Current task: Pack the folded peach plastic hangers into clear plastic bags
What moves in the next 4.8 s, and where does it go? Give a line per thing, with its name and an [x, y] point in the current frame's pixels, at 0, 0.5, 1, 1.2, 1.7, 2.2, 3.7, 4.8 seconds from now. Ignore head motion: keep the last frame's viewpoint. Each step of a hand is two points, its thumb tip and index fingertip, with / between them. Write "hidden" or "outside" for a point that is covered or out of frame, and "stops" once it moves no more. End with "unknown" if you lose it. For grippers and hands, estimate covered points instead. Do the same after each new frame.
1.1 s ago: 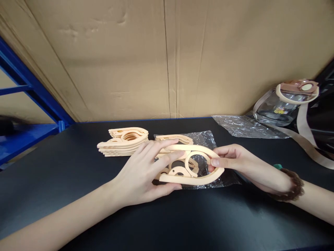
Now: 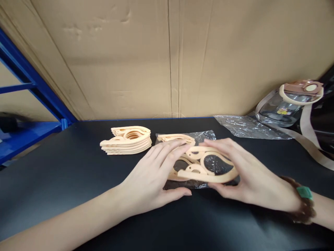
folded peach plastic hanger: [206, 165] [239, 146] [209, 162] [203, 163] [190, 166] [185, 168] [176, 167] [176, 167]
folded peach plastic hanger: [128, 134] [128, 134] [128, 134] [128, 134] [128, 134] [128, 134] [128, 134] [141, 121]
left hand: [191, 191]/[191, 146] [171, 187]/[181, 153] [172, 188]/[180, 151] [172, 189]/[180, 151] [172, 187]/[178, 149] [174, 186]/[177, 144] [127, 143]/[128, 124] [140, 129]/[139, 114]
right hand: [212, 178]/[203, 143] [242, 152]/[225, 122] [220, 179]/[201, 139] [218, 180]/[200, 141] [214, 171]/[199, 144] [214, 175]/[195, 148] [212, 159]/[194, 144] [210, 161]/[198, 150]

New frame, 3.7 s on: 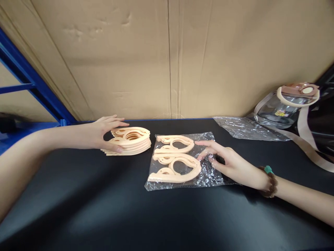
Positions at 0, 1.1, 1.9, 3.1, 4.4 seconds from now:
folded peach plastic hanger: [176, 168] [176, 168] [176, 168] [176, 168] [202, 185]
folded peach plastic hanger: [128, 135] [141, 122] [199, 185] [203, 148] [190, 153]
clear plastic bag with hangers: [189, 162] [189, 162] [189, 162] [195, 162] [206, 176]
left hand: [127, 144]/[128, 125] [139, 131]/[139, 115] [203, 219]/[194, 153] [180, 175]/[184, 155] [166, 153]/[172, 145]
right hand: [211, 160]/[193, 146] [209, 162]/[197, 151] [210, 210]/[196, 165] [209, 160]/[205, 131] [211, 156]/[201, 136]

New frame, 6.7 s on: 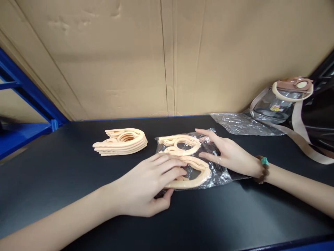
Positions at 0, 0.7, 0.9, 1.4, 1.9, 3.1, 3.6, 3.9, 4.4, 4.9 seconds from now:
folded peach plastic hanger: [188, 173] [178, 172] stops
folded peach plastic hanger: [122, 137] [122, 137] [122, 136] [132, 132] [190, 164] [193, 165] [195, 179] [193, 176] [235, 137] [216, 161]
left hand: [170, 187]/[190, 178] [130, 146]/[132, 124] [114, 147]/[120, 126] [130, 137]/[133, 119] [178, 177]/[186, 144] [178, 184]/[179, 141] [189, 205]/[186, 153] [190, 201]/[188, 155] [167, 189]/[173, 146] [169, 190]/[173, 146]
right hand: [200, 154]/[194, 131] [225, 139]/[207, 130] [225, 141]/[206, 133] [218, 137]/[209, 128] [206, 160]/[206, 168] [209, 163]/[207, 169] [206, 198]/[192, 165] [204, 189]/[187, 162] [235, 144]/[224, 119] [227, 178]/[203, 143]

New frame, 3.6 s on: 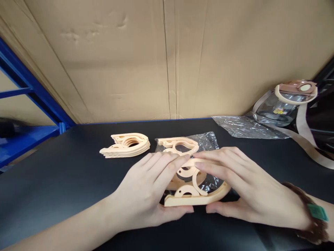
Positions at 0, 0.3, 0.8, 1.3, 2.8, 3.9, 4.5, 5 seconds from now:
folded peach plastic hanger: [197, 182] [195, 179] [237, 140] [218, 165] [185, 173] [179, 170] stops
folded peach plastic hanger: [126, 142] [126, 142] [126, 142] [126, 142] [126, 142] [126, 142] [128, 142] [141, 133]
left hand: [191, 208]/[189, 157] [193, 204]/[190, 159] [170, 192]/[176, 149] [172, 193]/[175, 149] [174, 191]/[178, 150] [177, 190]/[174, 149] [122, 152]/[124, 131] [139, 144]/[137, 123]
right hand: [208, 202]/[194, 168] [206, 192]/[189, 165] [237, 148]/[226, 122] [230, 182]/[205, 146] [211, 176]/[194, 151] [203, 170]/[194, 150] [211, 150]/[204, 139] [215, 144]/[210, 132]

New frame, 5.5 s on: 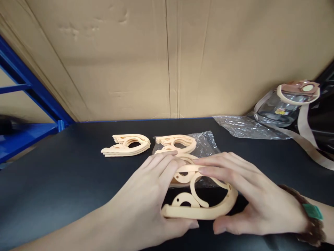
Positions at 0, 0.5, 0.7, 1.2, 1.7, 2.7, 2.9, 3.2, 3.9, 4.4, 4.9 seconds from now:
folded peach plastic hanger: [179, 171] [179, 171] [179, 171] [179, 171] [179, 171] [179, 171] [179, 171] [179, 171] [191, 173] [232, 143] [201, 165]
folded peach plastic hanger: [199, 191] [205, 178] [208, 164] [203, 170] [128, 129] [128, 139] stops
clear plastic bag with hangers: [189, 157] [189, 157] [189, 157] [189, 157] [189, 157] [189, 157] [189, 157] [189, 157] [187, 164] stops
left hand: [194, 226]/[196, 172] [191, 218]/[187, 152] [182, 193]/[182, 137] [191, 185]/[195, 148] [127, 135]/[124, 119] unknown
right hand: [213, 230]/[198, 173] [211, 198]/[200, 157] [211, 185]/[207, 142] [212, 189]/[207, 141] [224, 130]/[220, 129] [216, 143]/[214, 143] [213, 152]/[216, 156] [212, 164]/[205, 164] [210, 178]/[213, 172] [244, 150]/[250, 139] [214, 186]/[225, 169]

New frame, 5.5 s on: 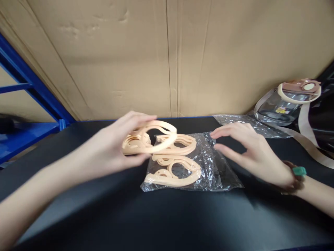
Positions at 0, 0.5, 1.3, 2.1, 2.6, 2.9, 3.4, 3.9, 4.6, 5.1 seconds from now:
folded peach plastic hanger: [177, 145] [177, 145] [180, 151] [178, 152] [178, 152] [178, 152] [178, 152] [178, 152] [179, 153] [175, 123]
folded peach plastic hanger: [150, 137] [124, 136] [122, 138] stops
clear plastic bag with hangers: [188, 163] [188, 163] [189, 162] [189, 162] [189, 163] [189, 163] [190, 165] [183, 165] [182, 161] [177, 124]
left hand: [148, 152]/[156, 122] [124, 141]/[131, 124] [156, 187]/[168, 144] [184, 214]/[193, 164] [183, 213]/[192, 165] [185, 215]/[195, 164] [188, 224]/[199, 174] [187, 222]/[197, 173] [178, 180]/[202, 182] [176, 136]/[191, 134]
right hand: [215, 148]/[211, 142] [209, 153]/[203, 150] [201, 159]/[195, 152] [213, 146]/[225, 147] [211, 147]/[214, 140] [211, 146]/[211, 130] [207, 155]/[197, 144] [191, 186]/[175, 148] [191, 178]/[175, 133] [212, 121]/[210, 114]

